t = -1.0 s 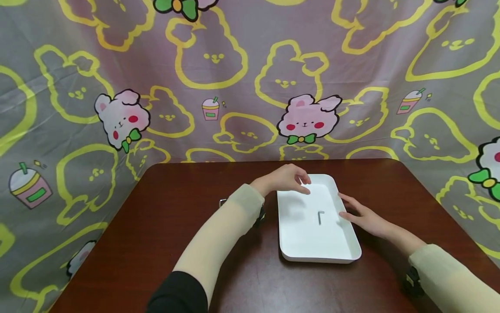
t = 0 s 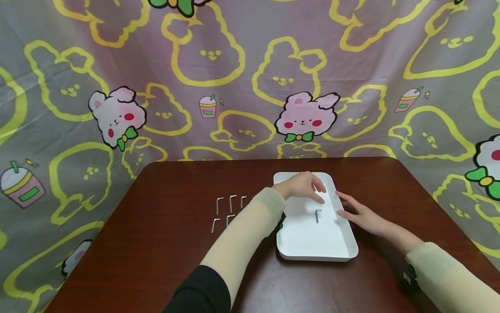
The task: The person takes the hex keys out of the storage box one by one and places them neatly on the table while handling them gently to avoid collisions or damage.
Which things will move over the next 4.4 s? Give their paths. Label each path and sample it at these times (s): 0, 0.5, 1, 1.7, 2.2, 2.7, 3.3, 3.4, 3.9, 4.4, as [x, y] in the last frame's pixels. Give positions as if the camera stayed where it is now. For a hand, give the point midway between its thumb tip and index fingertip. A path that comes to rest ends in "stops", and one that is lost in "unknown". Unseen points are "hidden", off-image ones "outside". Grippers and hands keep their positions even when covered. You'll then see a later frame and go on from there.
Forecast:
left hand: [325, 199] [330, 203] [324, 211] stops

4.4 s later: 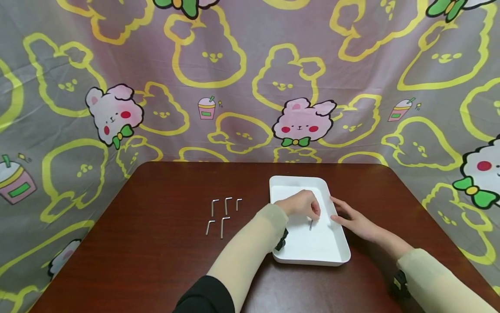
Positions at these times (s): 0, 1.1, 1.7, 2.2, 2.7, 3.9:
small metal L-shaped hex key: [311, 223] [310, 209] [292, 213] [262, 214] [241, 220] [235, 227]
left hand: [318, 219] [319, 206] [302, 208] [271, 208] [249, 213] [239, 222]

